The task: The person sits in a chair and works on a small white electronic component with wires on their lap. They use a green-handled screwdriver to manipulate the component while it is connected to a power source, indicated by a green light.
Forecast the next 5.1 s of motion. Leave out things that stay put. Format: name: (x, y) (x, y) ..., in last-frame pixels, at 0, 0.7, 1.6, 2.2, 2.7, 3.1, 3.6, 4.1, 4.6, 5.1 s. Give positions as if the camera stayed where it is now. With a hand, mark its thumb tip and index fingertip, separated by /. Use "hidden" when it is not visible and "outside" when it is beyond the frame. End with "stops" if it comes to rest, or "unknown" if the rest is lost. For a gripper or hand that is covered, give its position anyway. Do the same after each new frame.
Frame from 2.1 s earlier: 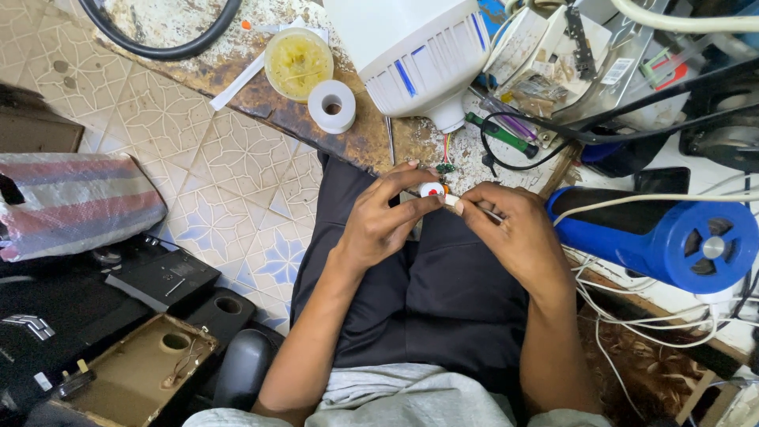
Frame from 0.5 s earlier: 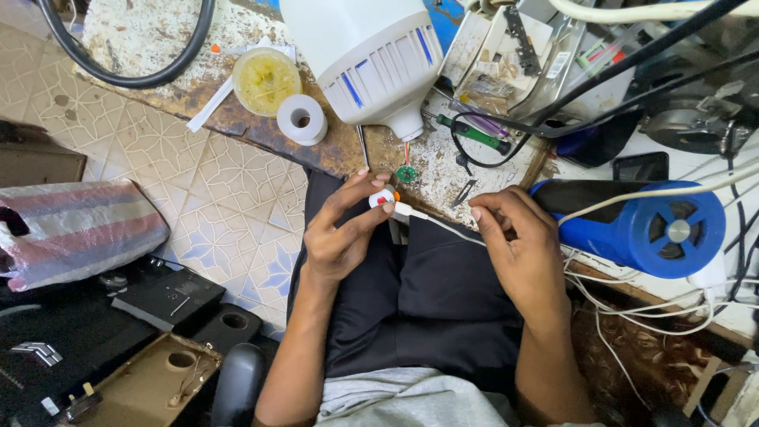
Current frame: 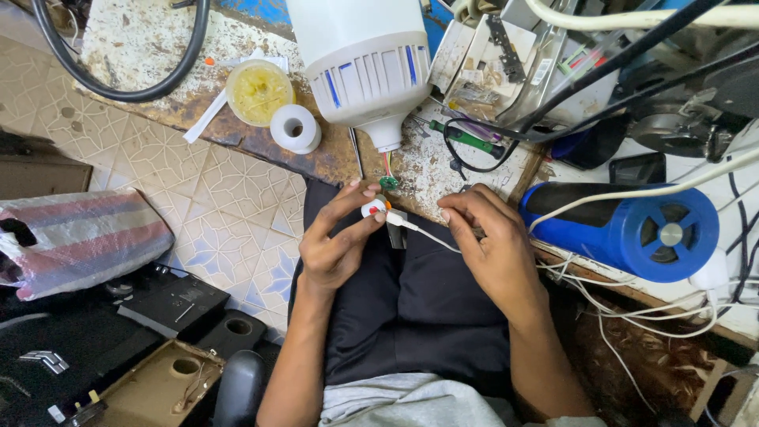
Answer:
white charging cable: (427, 234) (400, 226) (416, 234) (423, 238) (424, 236) (430, 239) stops
large white LED bulb: (363, 62) (337, 59) (307, 96) stops
green-handled screwdriver: (465, 138) (465, 138) (453, 141) (441, 135) (470, 139) (483, 149) (475, 159) (469, 191) (478, 215) (465, 194)
right hand: (446, 209)/(438, 201) (380, 156)/(406, 108) (447, 173)/(438, 151) (441, 150)/(439, 124) (467, 148)/(467, 134) (484, 158)/(481, 145) (478, 166)/(472, 152) (472, 191)/(464, 179) (477, 208)/(461, 182) (472, 198)/(455, 184)

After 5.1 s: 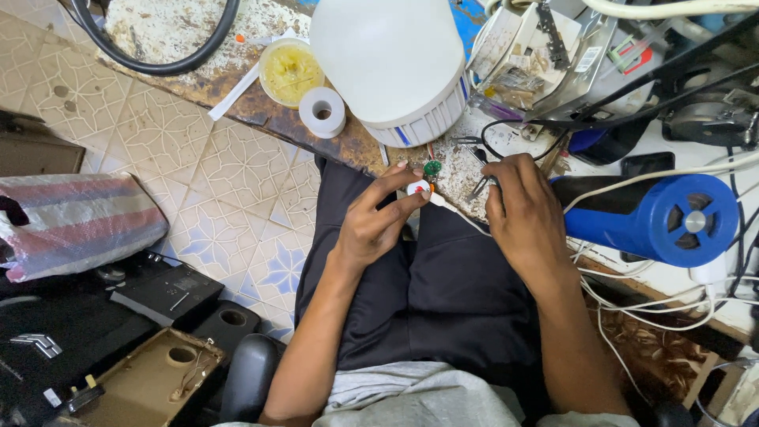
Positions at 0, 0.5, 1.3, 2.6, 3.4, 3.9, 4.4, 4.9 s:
green-handled screwdriver: (491, 181) (488, 175) (483, 159) (511, 188) (516, 188) (516, 188) (513, 227) (507, 238)
right hand: (499, 185)/(484, 171) (478, 171)/(477, 156) (471, 138)/(474, 139) (511, 184)/(509, 174) (513, 184)/(520, 180) (515, 185)/(518, 181) (509, 219)/(516, 214) (505, 234)/(510, 231)

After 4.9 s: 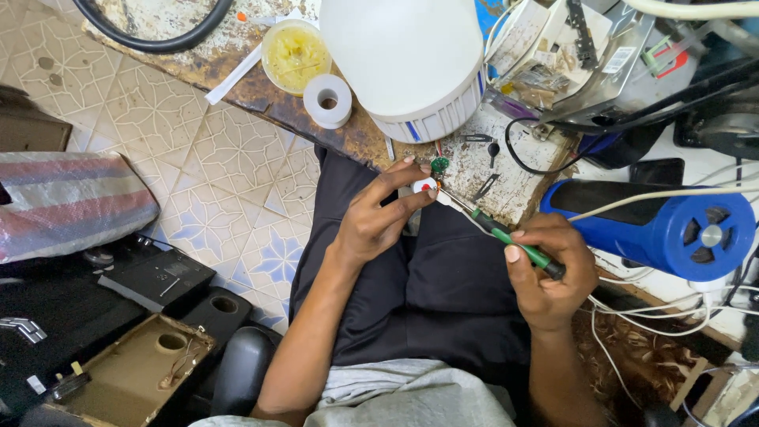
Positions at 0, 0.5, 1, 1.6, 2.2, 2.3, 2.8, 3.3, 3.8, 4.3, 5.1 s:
white charging cable: (467, 216) (465, 213) (464, 214) (464, 215) (454, 205) stops
green-handled screwdriver: (516, 243) (514, 227) (513, 231) (504, 222) (469, 230) (468, 231) (466, 232) (464, 232) (464, 231) stops
right hand: (514, 239)/(519, 236) (526, 234)/(530, 228) (525, 239)/(525, 230) (513, 236)/(511, 214) (453, 209)/(458, 193) (457, 208)/(459, 194) (461, 205)/(459, 194) stops

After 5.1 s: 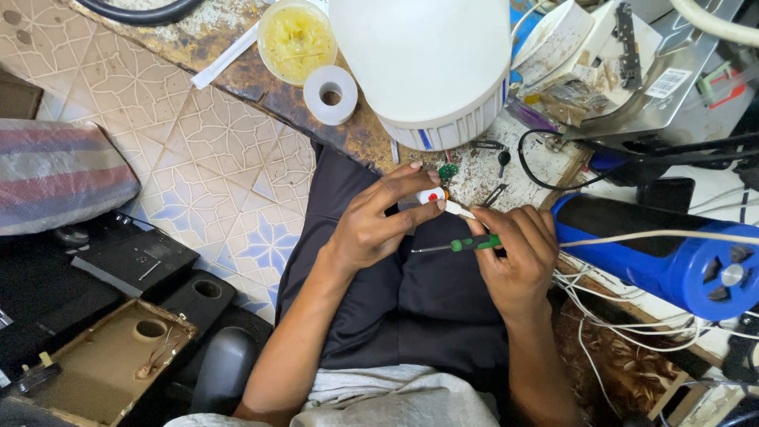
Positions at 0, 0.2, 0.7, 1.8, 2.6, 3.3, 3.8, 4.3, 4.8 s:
white charging cable: (463, 212) (463, 212) (464, 211) (467, 212) (466, 210) (467, 210) (473, 215) stops
green-handled screwdriver: (474, 243) (475, 241) (474, 240) (475, 240) (475, 237) (475, 237) (480, 239) (512, 236) (504, 235)
right hand: (471, 213)/(473, 205) (472, 211)/(474, 206) (476, 210)/(476, 208) (471, 213)/(474, 202) (473, 209)/(478, 205) (475, 209)/(477, 204) (471, 215)/(480, 200) (511, 245)/(515, 227) (506, 243)/(510, 224)

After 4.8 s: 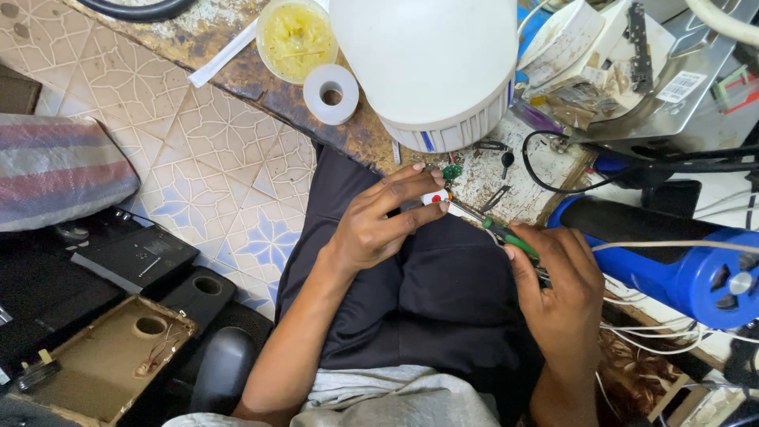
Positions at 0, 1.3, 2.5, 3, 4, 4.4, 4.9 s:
white charging cable: (477, 223) (471, 222) (477, 221) (478, 240) (491, 243) stops
green-handled screwdriver: (508, 237) (511, 255) (517, 239) (523, 245) (509, 283) (500, 291) (499, 293)
left hand: (419, 212)/(447, 205) (416, 215)/(445, 207) (414, 213)/(445, 205) (434, 208)/(451, 199) (449, 233)/(446, 213) (445, 243)/(449, 226) (435, 237)/(443, 231)
right hand: (509, 246)/(513, 226) (500, 260)/(515, 249) (513, 247)/(533, 238) (518, 250)/(539, 245) (505, 290)/(527, 282) (496, 298)/(516, 289) (495, 300)/(516, 291)

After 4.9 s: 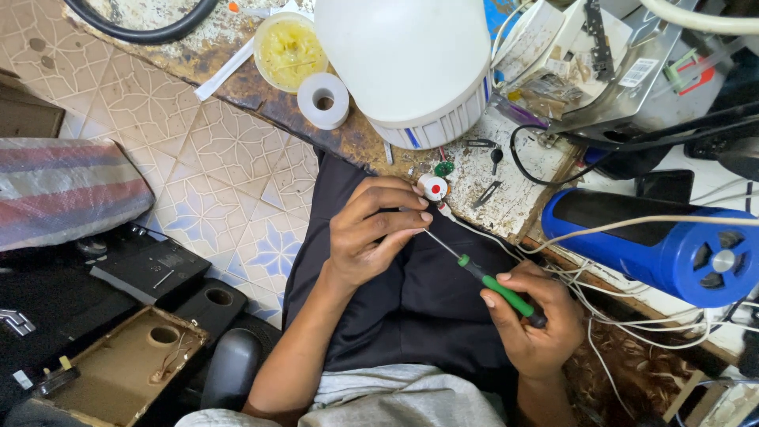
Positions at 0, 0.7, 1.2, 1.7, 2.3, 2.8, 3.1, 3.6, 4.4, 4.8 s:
white charging cable: (476, 230) (476, 230) (476, 230) (466, 227) (448, 213) (452, 216) (455, 217) (455, 214) stops
green-handled screwdriver: (491, 282) (496, 275) (502, 265) (494, 244) (468, 233) (471, 227) (476, 235) (477, 238) (478, 225) (477, 224)
left hand: (422, 226)/(429, 220) (426, 221)/(433, 216) (431, 220)/(431, 200) (430, 210)/(432, 193) (441, 206)/(445, 187) (436, 201)/(441, 185) (433, 201)/(438, 187) (435, 203)/(438, 192) (432, 205)/(436, 199) (432, 203)/(437, 199)
right hand: (487, 290)/(507, 280) (492, 282)/(511, 272) (508, 273)/(511, 258) (513, 262)/(498, 234) (442, 229)/(456, 216) (444, 219)/(456, 213) (454, 220)/(462, 216) (459, 223)/(462, 216) (462, 217)/(468, 211) (461, 218)/(469, 211)

